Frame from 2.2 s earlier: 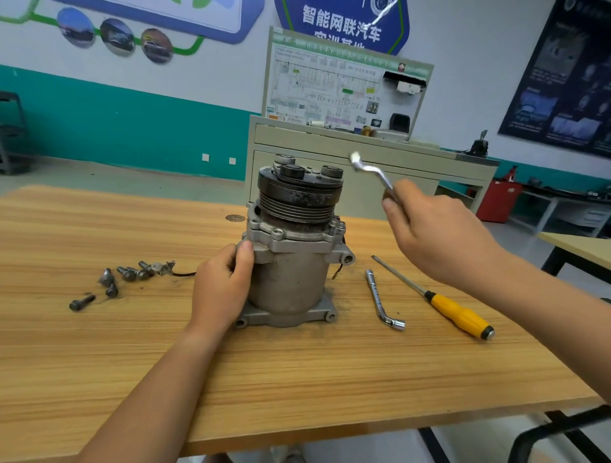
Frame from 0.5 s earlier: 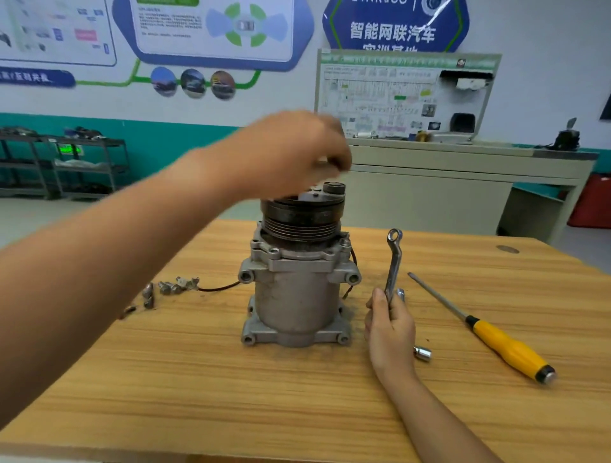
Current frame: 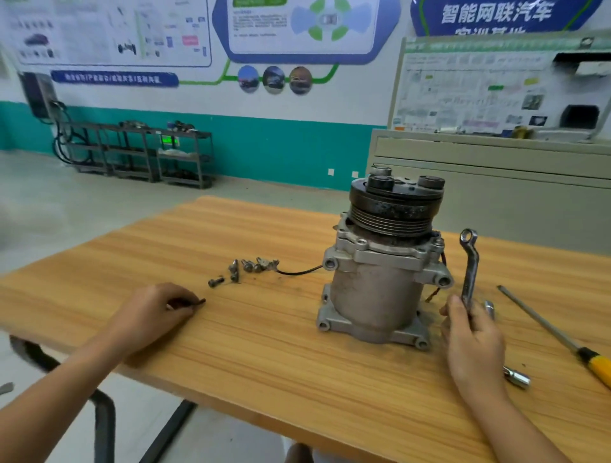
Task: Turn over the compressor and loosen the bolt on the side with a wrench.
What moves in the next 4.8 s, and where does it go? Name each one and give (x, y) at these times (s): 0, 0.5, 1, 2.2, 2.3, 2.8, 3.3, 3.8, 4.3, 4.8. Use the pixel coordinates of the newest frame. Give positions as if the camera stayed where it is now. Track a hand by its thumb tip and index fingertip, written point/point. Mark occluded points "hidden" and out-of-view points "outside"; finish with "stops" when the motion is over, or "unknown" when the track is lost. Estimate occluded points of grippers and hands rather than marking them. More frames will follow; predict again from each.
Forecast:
silver offset ring wrench: (468, 289) (471, 290) (467, 290) (472, 291) (469, 288) (485, 266) (490, 262) (452, 232) (511, 264) (487, 269)
small dark bolt: (199, 303) (215, 283) (223, 282) stops
left hand: (191, 309)/(201, 303) (224, 285)/(225, 281) (386, 251)/(340, 203) (332, 219)/(347, 216) (330, 213)/(345, 221) (335, 213)/(334, 232) (343, 221)/(338, 212) (329, 234)/(326, 211) (322, 233)/(330, 219) (323, 236)/(331, 224)
right hand: (451, 296)/(437, 316) (453, 297)/(438, 317) (452, 298)/(438, 317) (451, 298)/(442, 270) (449, 302)/(447, 261) (514, 286)/(462, 225) (499, 277)/(454, 216) (476, 246)/(455, 233) (493, 264)/(481, 254) (483, 266)/(471, 257)

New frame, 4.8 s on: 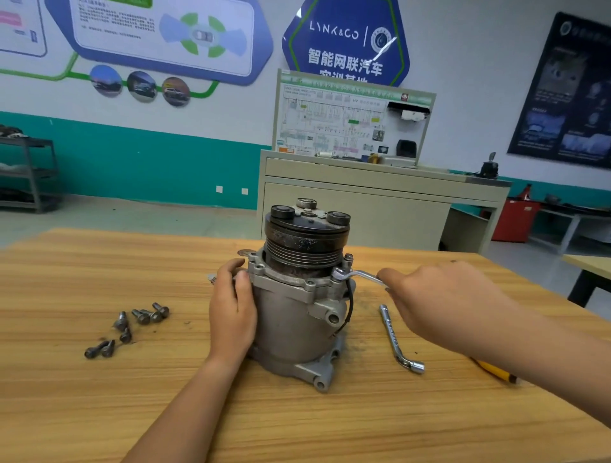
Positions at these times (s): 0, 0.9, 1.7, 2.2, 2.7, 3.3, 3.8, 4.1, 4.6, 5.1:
silver offset ring wrench: (391, 285) (385, 279) (361, 250) (401, 284) (388, 287) (364, 252) (398, 291) (392, 287) (396, 281) (395, 278)
left hand: (240, 272)/(245, 256) (237, 272)/(249, 264) (236, 271)/(248, 260) (249, 271)/(229, 240) (281, 280)/(257, 242) (288, 297)/(265, 246) (283, 295)/(265, 251) (282, 293)/(268, 253) (275, 288)/(263, 257) (268, 284)/(264, 259)
right hand: (389, 283)/(378, 276) (379, 291)/(374, 267) (366, 248)/(349, 235) (434, 295)/(395, 266) (419, 299)/(374, 261) (372, 248)/(351, 236) (393, 293)/(374, 271) (390, 281)/(370, 258) (412, 282)/(391, 270) (420, 284)/(373, 252)

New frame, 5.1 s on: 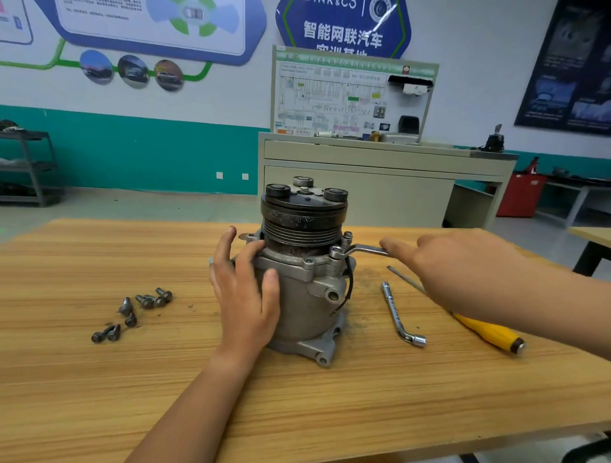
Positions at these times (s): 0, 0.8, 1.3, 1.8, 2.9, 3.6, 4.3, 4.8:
silver offset ring wrench: (394, 254) (410, 198) (395, 263) (389, 251) (415, 253) (388, 261) (391, 247) (390, 250)
right hand: (420, 259)/(371, 229) (393, 204)/(384, 182) (412, 261)/(369, 232) (386, 251)/(366, 233) (398, 250)/(383, 243) (393, 265)/(364, 222) (379, 243)/(378, 241) (377, 250)/(377, 240)

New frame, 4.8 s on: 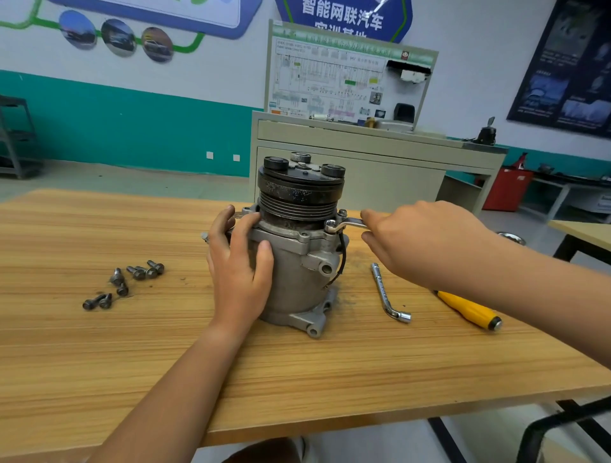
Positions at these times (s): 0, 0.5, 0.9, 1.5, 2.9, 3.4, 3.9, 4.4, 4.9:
silver offset ring wrench: (384, 226) (381, 223) (382, 223) (381, 223) (397, 236) (384, 235) (381, 215) (364, 192) (392, 241)
right hand: (372, 226)/(372, 217) (360, 221)/(367, 215) (368, 221)/(369, 219) (370, 224)/(371, 219) (400, 239)/(380, 219) (395, 238)/(372, 224) (395, 209)/(370, 201) (361, 192)/(346, 172) (390, 240)/(374, 233)

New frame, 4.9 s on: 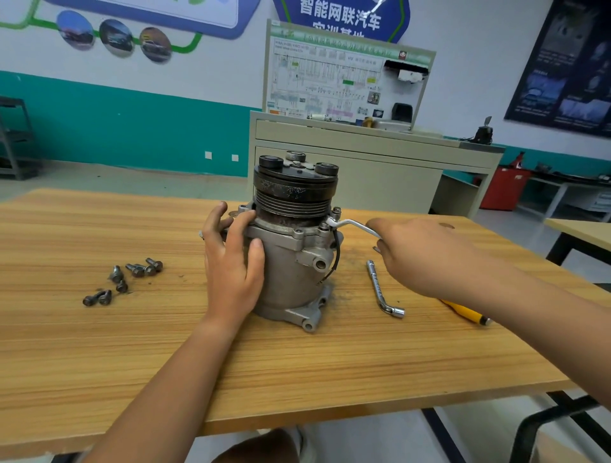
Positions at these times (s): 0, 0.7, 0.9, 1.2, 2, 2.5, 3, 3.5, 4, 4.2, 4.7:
silver offset ring wrench: (385, 238) (375, 220) (364, 207) (343, 204) (377, 232) (375, 223) (347, 202) (390, 204) (377, 218) (379, 230) (370, 215)
right hand: (382, 237)/(367, 230) (375, 219)/(372, 213) (377, 207)/(367, 199) (353, 204)/(342, 200) (386, 237)/(367, 227) (380, 226)/(372, 220) (358, 201)/(348, 199) (395, 208)/(383, 191) (392, 217)/(367, 210) (392, 224)/(351, 204) (386, 204)/(354, 191)

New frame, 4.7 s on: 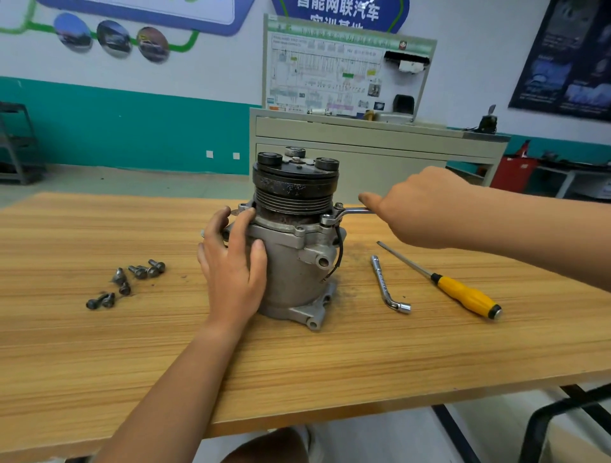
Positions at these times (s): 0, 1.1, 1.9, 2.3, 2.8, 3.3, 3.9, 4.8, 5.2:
silver offset ring wrench: (372, 210) (379, 222) (379, 219) (377, 220) (362, 202) (408, 156) (383, 227) (344, 198) (397, 195)
right hand: (389, 198)/(356, 186) (391, 220)/(375, 216) (364, 235)/(387, 230) (365, 234)/(374, 218) (378, 200)/(354, 190) (395, 168)/(388, 147) (393, 223)/(367, 209) (354, 194)/(338, 189) (384, 203)/(382, 206)

